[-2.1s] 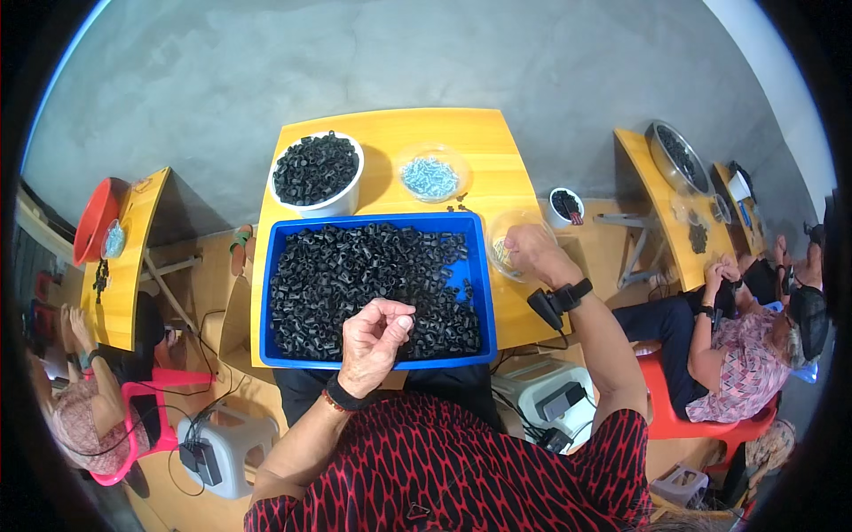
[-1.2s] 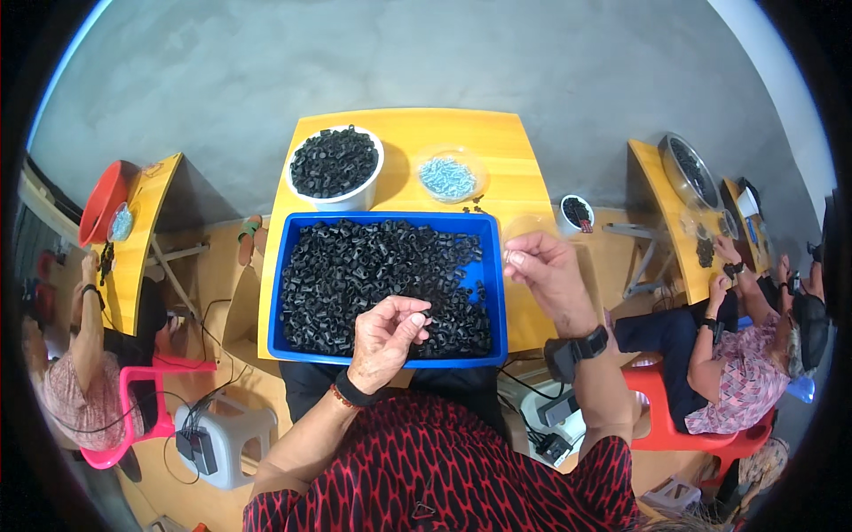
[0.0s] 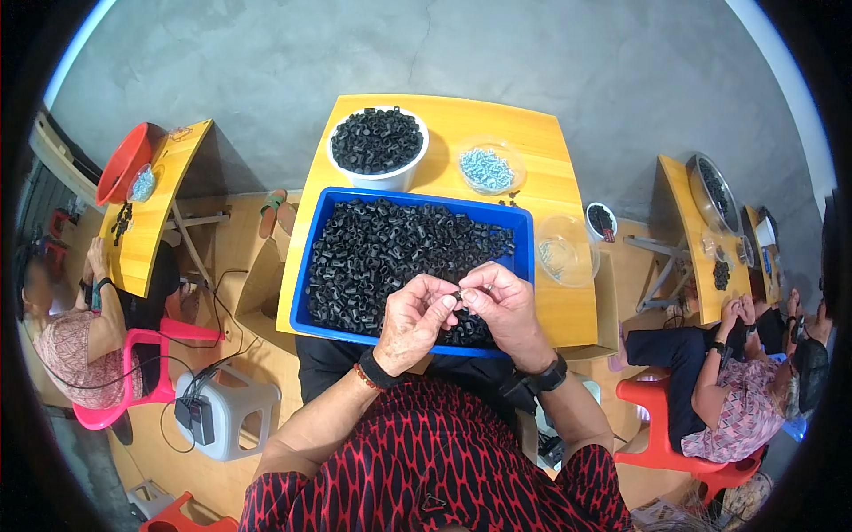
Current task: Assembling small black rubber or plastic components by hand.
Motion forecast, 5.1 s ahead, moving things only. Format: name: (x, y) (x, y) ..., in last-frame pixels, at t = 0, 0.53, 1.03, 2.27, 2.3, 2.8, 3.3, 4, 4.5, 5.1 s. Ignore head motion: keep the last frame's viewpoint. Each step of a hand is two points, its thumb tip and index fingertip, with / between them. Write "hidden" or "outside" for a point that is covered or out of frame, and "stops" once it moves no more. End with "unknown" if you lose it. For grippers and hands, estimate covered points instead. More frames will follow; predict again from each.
small black plastic clip half: (457, 297) (455, 298) (454, 298) (436, 289) stops
small black plastic clip half: hidden hidden hidden hidden hidden hidden (474, 280) (456, 286) (447, 291) (446, 291)
left hand: (453, 297)/(453, 292) (452, 297)/(452, 294) (452, 297)/(452, 294) (431, 291)/(429, 284) (430, 291)/(429, 284) unknown
right hand: (465, 291)/(465, 284) (465, 300)/(463, 294) (466, 305)/(461, 296) (504, 281)/(507, 279) (503, 281)/(507, 279) (502, 279)/(503, 270) (473, 284)/(474, 279) (461, 289)/(456, 278) stops

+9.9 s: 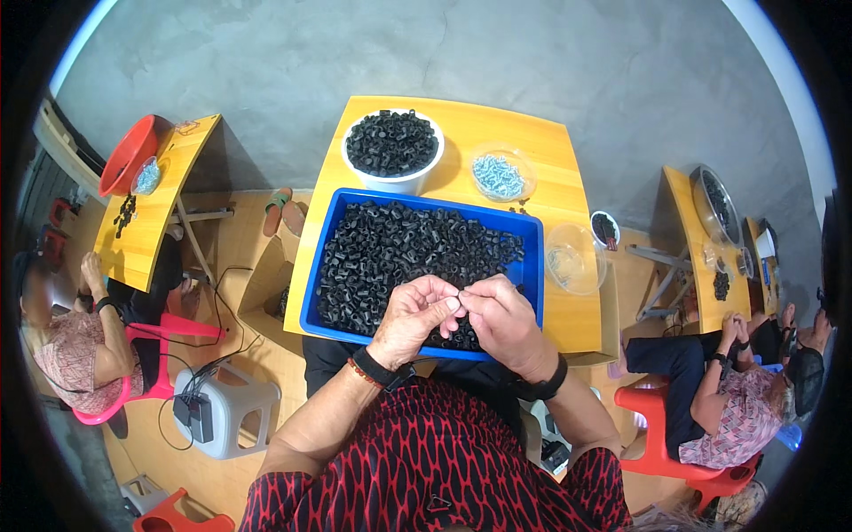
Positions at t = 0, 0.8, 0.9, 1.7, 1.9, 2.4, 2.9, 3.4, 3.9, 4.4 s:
small black plastic clip half: hidden hidden hidden (463, 303) (460, 301) (450, 296) (324, 268) hidden hidden hidden
small black plastic clip half: hidden hidden hidden (466, 304) (463, 301) (454, 293) (327, 267) hidden hidden hidden
left hand: (455, 299)/(457, 298) (457, 300)/(456, 300) (457, 300)/(456, 300) (459, 305)/(457, 308) (456, 304)/(454, 307) (445, 301)/(442, 290) (320, 276)/(317, 258) (242, 294)/(244, 292) (263, 297)/(273, 292) (296, 278)/(293, 261)
right hand: (475, 308)/(465, 296) (452, 319)/(471, 306) (452, 319)/(471, 306) (456, 320)/(471, 291) (454, 322)/(465, 294) (508, 287)/(511, 270) (513, 299)/(503, 284) (523, 262)/(517, 249) (503, 291)/(483, 267) (441, 278)/(424, 237)

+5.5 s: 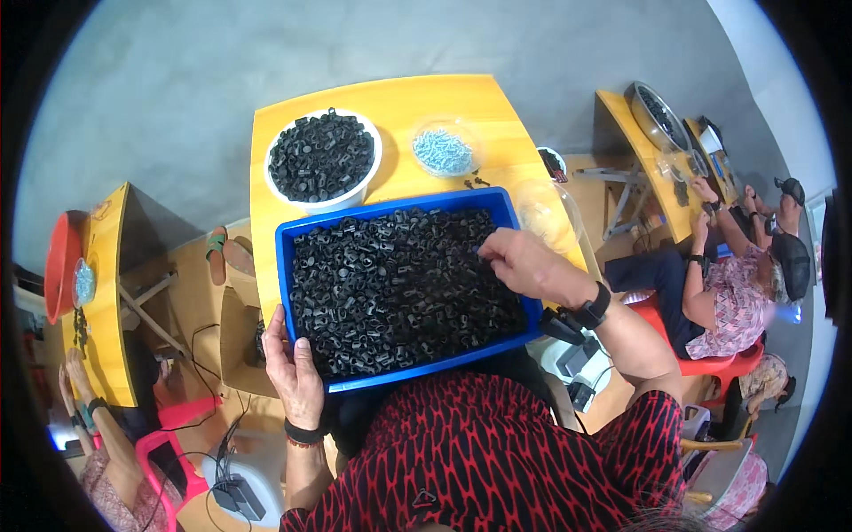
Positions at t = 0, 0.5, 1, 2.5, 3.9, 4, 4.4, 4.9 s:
blue tray of black plastic parts: (403, 286) (401, 280) (391, 274) (380, 281) stops
small metal spring: hidden hidden hidden hidden hidden hidden (528, 228) (485, 281)
left hand: (301, 340)/(282, 309) (295, 344)/(279, 311) (289, 338)/(272, 309) (443, 314)/(432, 286) (448, 318)/(441, 310) (447, 316)/(441, 308) (446, 317)/(441, 309) (448, 311)/(447, 299)
right hand: (497, 259)/(485, 250) (482, 295)/(456, 265) (408, 279)/(381, 242) (468, 284)/(458, 271) (542, 231)/(538, 230) (541, 230)/(538, 229) (536, 238)/(538, 233) (492, 286)/(495, 276)

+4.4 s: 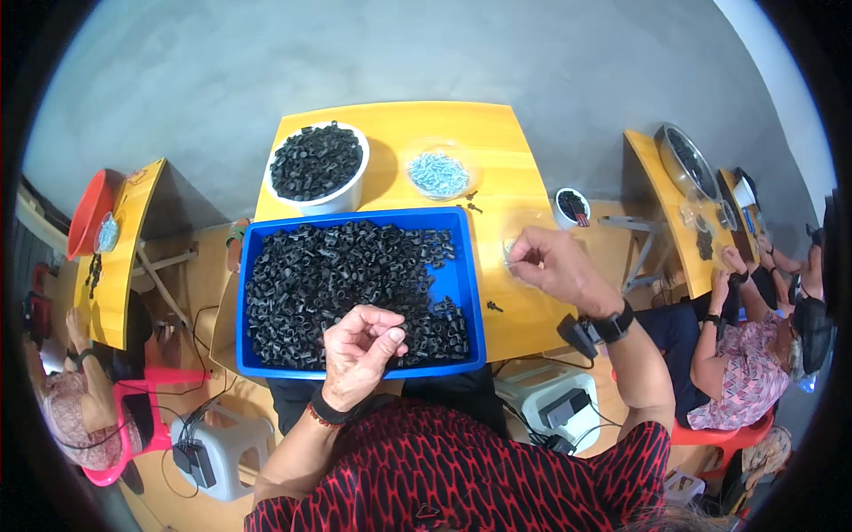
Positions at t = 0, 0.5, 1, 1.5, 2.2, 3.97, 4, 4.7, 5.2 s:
small metal spring: (509, 258) (441, 303) (423, 315) (413, 316) (409, 319) (403, 317) (402, 316) (402, 321) hidden
right hand: (517, 270)/(519, 265) (449, 309)/(452, 298) (434, 320)/(428, 310) (430, 315)/(417, 305) (428, 318)/(415, 306) (411, 321)/(405, 307) (410, 321)/(404, 307) (412, 325)/(407, 313) (436, 306)/(425, 293)

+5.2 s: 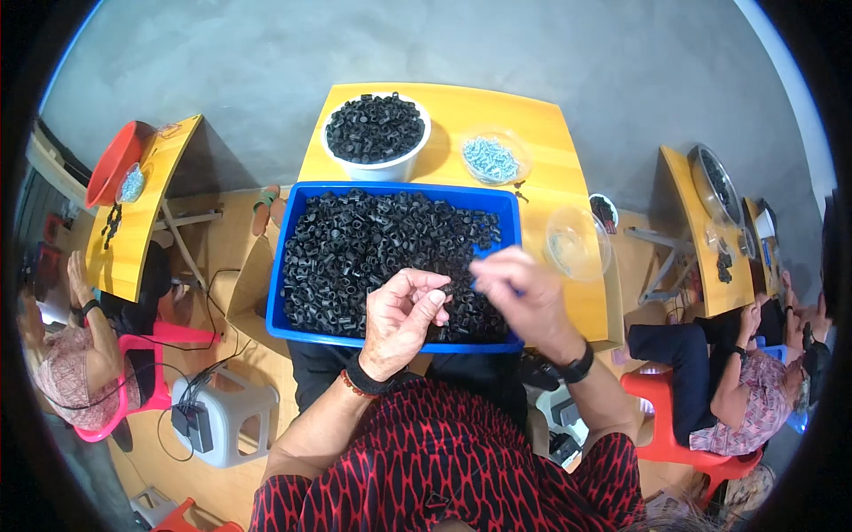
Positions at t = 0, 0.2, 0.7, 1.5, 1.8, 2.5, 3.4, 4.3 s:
small black plastic clip half: hidden hidden hidden hidden (466, 277) (444, 286) (442, 291) hidden
right hand: (486, 283)/(478, 269) (518, 248)/(511, 235) (498, 288)/(496, 285) (484, 275)/(482, 274) (478, 284)/(465, 268) (454, 288)/(450, 275) (456, 292)/(445, 281) (435, 311)/(445, 284)

